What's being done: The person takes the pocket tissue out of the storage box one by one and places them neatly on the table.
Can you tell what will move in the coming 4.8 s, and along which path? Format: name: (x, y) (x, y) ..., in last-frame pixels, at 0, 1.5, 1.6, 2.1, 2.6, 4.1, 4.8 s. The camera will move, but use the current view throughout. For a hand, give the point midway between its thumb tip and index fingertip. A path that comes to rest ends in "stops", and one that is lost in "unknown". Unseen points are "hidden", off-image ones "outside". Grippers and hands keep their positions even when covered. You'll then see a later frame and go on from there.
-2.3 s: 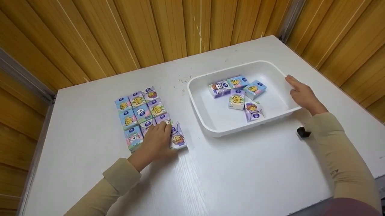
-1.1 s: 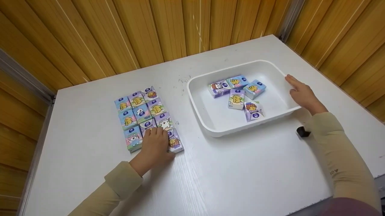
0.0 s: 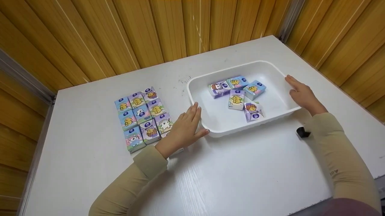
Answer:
left hand: (208, 121) (232, 114) (234, 114) (237, 116) (235, 117) (253, 118) (252, 121)

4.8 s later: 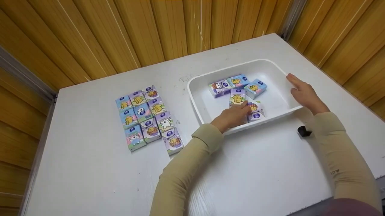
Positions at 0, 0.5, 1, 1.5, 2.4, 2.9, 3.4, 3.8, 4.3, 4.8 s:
left hand: (252, 120) (253, 119) (253, 117) (251, 121) (252, 118) (239, 108) (217, 104) (213, 104) (213, 105) unknown
right hand: (293, 82) (294, 82) (293, 82) (293, 82) (294, 83) (293, 83) (293, 82) (293, 84) (274, 79) unknown

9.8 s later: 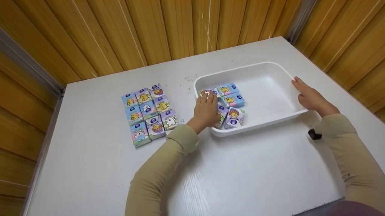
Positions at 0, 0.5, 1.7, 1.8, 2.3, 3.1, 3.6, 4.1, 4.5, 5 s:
purple and green tissue pack with yellow cartoon: (221, 116) (220, 116) (219, 113) (218, 112) (210, 101) (178, 118) (160, 138) (157, 149) (161, 147) (162, 146)
left hand: (221, 106) (224, 115) (220, 110) (219, 109) (212, 103) (182, 120) (163, 138) (159, 150) (163, 148) (165, 147)

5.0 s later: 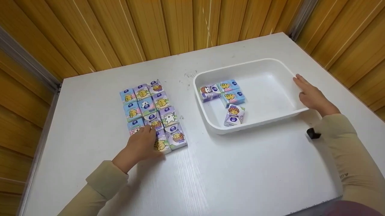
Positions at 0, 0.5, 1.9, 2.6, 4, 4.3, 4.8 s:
left hand: (163, 144) (175, 130) (230, 118) (237, 122) (235, 116) (234, 120) (233, 117)

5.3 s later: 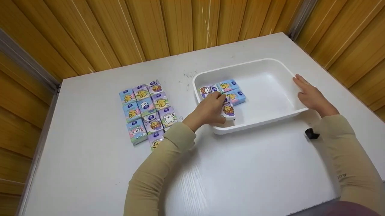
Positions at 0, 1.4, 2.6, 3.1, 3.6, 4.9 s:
purple tissue pack with yellow cartoon in a basket: (227, 110) (178, 122) (143, 142) (140, 147) (143, 150) (145, 154)
left hand: (229, 109) (183, 123) (147, 143) (144, 148) (147, 151) (185, 121)

